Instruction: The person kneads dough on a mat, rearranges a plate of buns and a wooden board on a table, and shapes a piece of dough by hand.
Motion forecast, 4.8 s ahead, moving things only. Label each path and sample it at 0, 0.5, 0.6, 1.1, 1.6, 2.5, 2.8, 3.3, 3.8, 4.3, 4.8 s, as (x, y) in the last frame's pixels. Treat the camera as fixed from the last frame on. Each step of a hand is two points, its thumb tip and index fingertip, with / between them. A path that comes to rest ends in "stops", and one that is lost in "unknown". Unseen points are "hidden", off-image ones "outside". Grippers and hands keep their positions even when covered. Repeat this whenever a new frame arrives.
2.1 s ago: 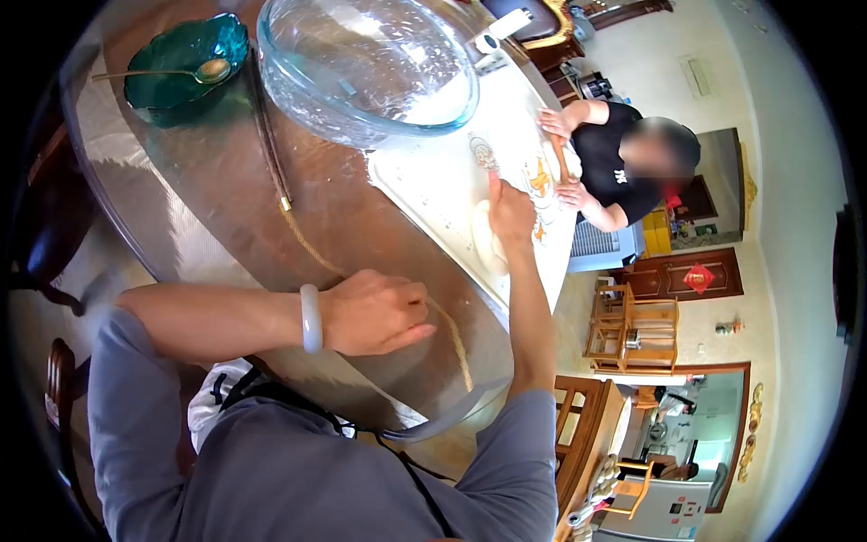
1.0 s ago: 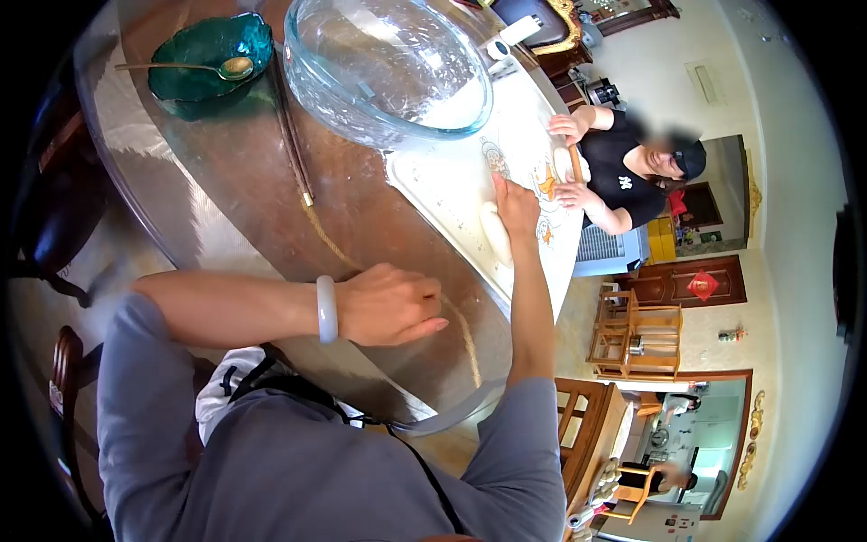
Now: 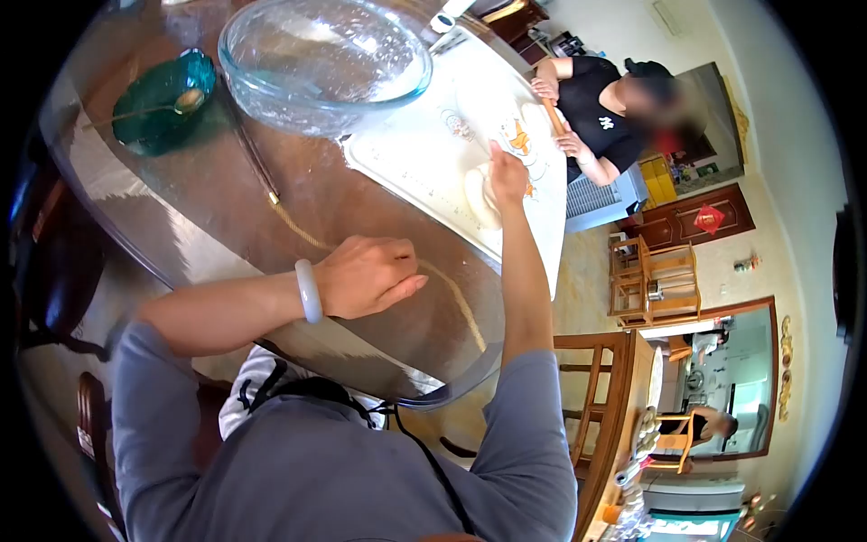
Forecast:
white dough ball: (480, 195) (487, 219) (482, 213) (492, 204) (479, 201) (492, 217) (495, 203) (493, 216) (492, 204) (505, 204) (471, 197)
left hand: (418, 284)/(398, 280) (418, 285)/(400, 280) (420, 285)/(403, 280) (417, 283)/(403, 276) (421, 289)/(403, 282) (418, 288)/(403, 282) (419, 290)/(405, 284) (419, 293)/(404, 285) (422, 294)/(412, 288) (425, 297)/(414, 286) (423, 303)/(414, 296)
right hand: (491, 144)/(494, 165) (508, 188)/(511, 193) (494, 180)/(499, 186) (512, 161)/(504, 171) (482, 155)/(493, 179) (493, 182)/(503, 191) (493, 152)/(505, 167) (504, 179)/(504, 199) (493, 163)/(500, 186) (505, 174)/(499, 170) (471, 156)/(474, 168)

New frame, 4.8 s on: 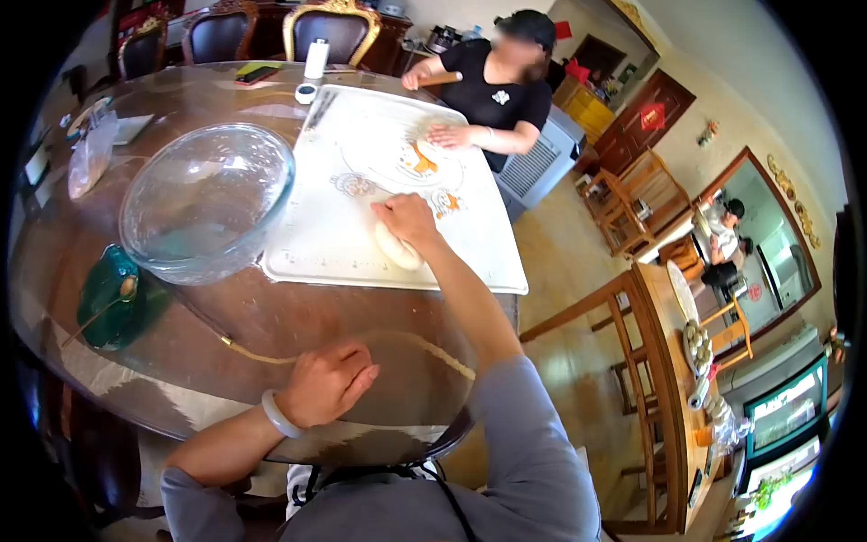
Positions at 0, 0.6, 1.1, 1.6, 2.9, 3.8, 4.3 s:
white dough ball: (396, 244) (410, 261) (423, 420) (429, 412) (435, 380) (623, 397) (746, 356)
left hand: (372, 374)/(365, 370) (369, 364)/(366, 364) (425, 451)/(428, 382) (428, 438)/(419, 390) (433, 423)/(421, 357) (661, 444)/(591, 357) (751, 387)/(742, 343)
right hand: (374, 210)/(386, 216) (399, 259)/(419, 231) (424, 438)/(433, 392) (408, 446)/(442, 362) (431, 391)/(432, 329) (684, 415)/(659, 410) (656, 411)/(638, 407)

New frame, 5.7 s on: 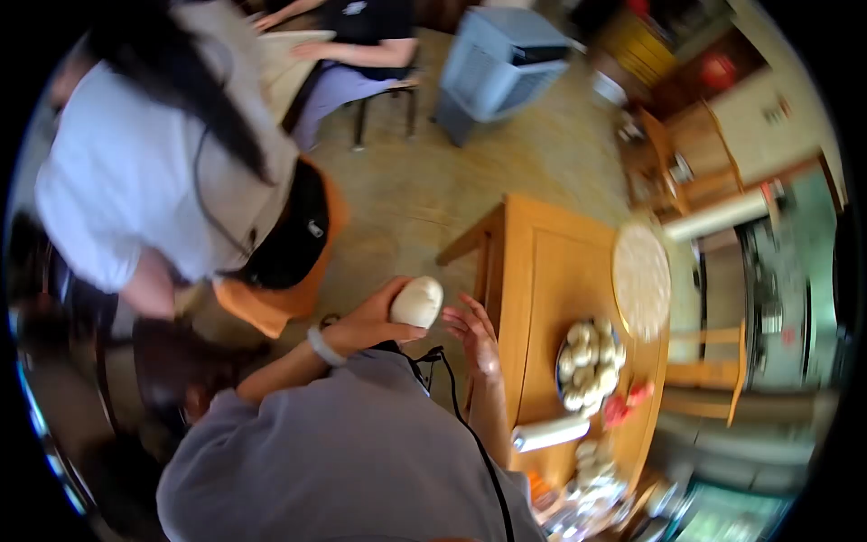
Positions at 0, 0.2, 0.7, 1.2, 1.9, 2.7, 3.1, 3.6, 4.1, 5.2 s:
white dough ball: (416, 304) (415, 291) (365, 244) (303, 176) (240, 131) (235, 138) stops
left hand: (423, 333)/(422, 286) (426, 318)/(412, 272) (373, 269)/(340, 226) (297, 196)/(277, 190) (251, 209)/(245, 220) (262, 226)/(266, 231) (261, 224)/(267, 228) (263, 222)/(269, 226) (252, 231)/(260, 235) (276, 285)/(285, 289)
right hand: (468, 313)/(460, 296) (450, 295)/(432, 265) (369, 220)/(361, 218) (291, 142)/(291, 152) (219, 134)/(227, 119) (278, 133)/(270, 120) (282, 136)/(274, 123) (289, 134)/(282, 125) (306, 142)/(302, 132) (390, 257)/(389, 252)

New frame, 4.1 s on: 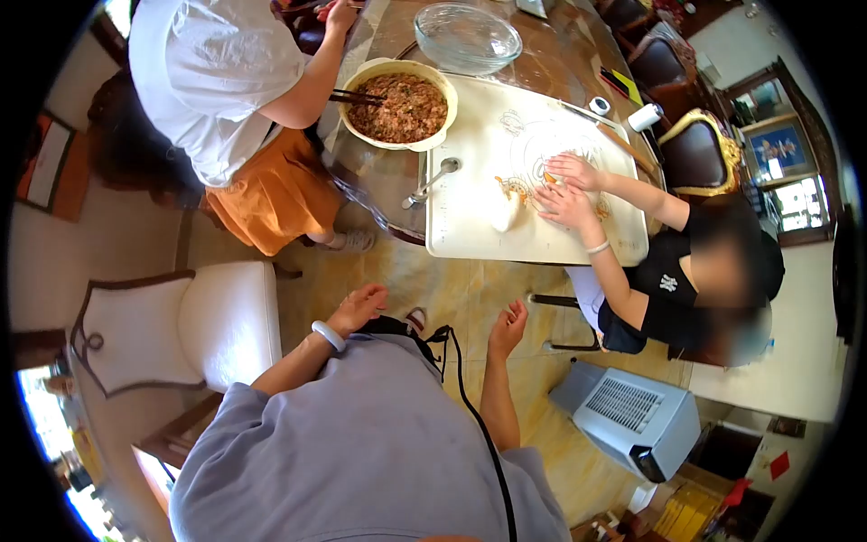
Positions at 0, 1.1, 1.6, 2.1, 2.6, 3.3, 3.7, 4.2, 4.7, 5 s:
left hand: (384, 292)/(385, 292) (334, 328)/(335, 332) (313, 339)/(318, 340) (318, 324)/(320, 327) (317, 326)/(321, 327) (326, 236)/(326, 190) (294, 305)/(301, 276) (258, 303)/(255, 290) (265, 302)/(265, 294) (257, 297)/(256, 291)
right hand: (505, 310)/(517, 299) (396, 416)/(401, 411) (387, 425)/(389, 421) (384, 424)/(382, 418) (379, 420)/(383, 418) (383, 423)/(384, 418) (382, 429)/(376, 428) (367, 420)/(369, 417) (364, 422)/(365, 418) (359, 419)/(363, 416)

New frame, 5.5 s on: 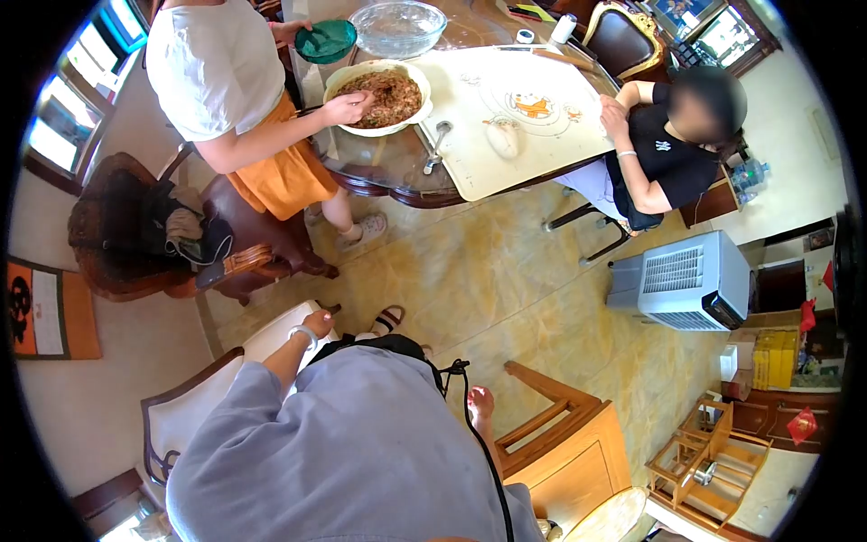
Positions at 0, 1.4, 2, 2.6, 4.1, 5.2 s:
left hand: (333, 321)/(329, 319) (371, 281)/(368, 282) (427, 354)/(428, 352) (504, 525)/(515, 518) (523, 531)/(542, 522) (558, 522)/(566, 516)
right hand: (473, 391)/(471, 387) (334, 463)/(345, 473) (398, 506)/(401, 503) outside outside outside

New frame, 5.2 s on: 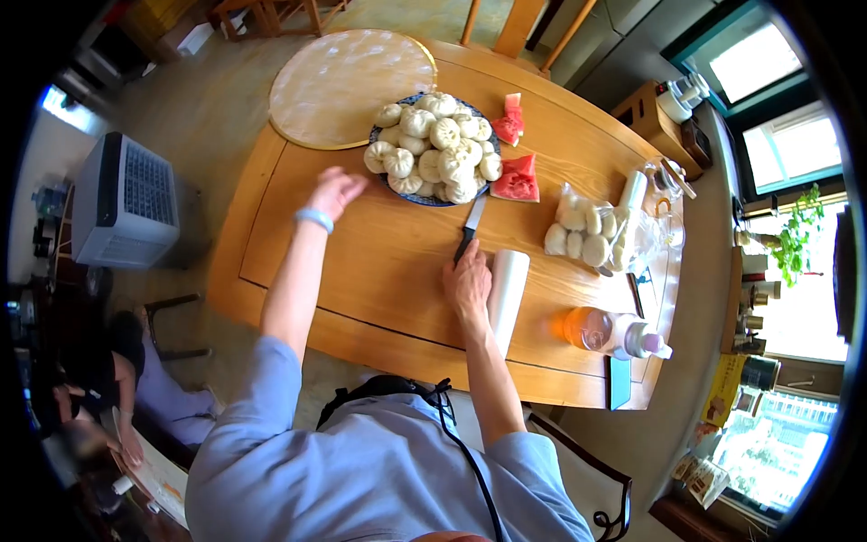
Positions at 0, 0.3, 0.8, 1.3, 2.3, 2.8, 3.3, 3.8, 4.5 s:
blue plate of steamed buns: (433, 149) (433, 149) (433, 149) (433, 149) (433, 149) (429, 150) (431, 115) (430, 106) (426, 104)
round floured wooden board: (351, 89) (347, 86) (298, 144) (269, 238) (259, 233) (271, 239) (272, 240) (277, 234) (284, 243)
black-handled knife: (470, 228) (462, 225) (458, 224) (439, 251) (365, 105) (361, 70) stops
left hand: (350, 178)/(342, 167) (325, 151)/(324, 142) (283, 226)/(282, 221) (298, 333)/(297, 326) (244, 333)/(215, 319) (239, 330)/(214, 317) (239, 329)/(212, 320) (248, 325)/(215, 311) (263, 330)/(222, 313)
right hand: (452, 262)/(477, 240) (453, 264)/(478, 240) (452, 263)/(474, 242) (432, 284)/(453, 266) (344, 114)/(345, 114) (406, 201)/(441, 193) (415, 159)/(448, 147) (412, 152)/(429, 145) (491, 344)/(539, 320)

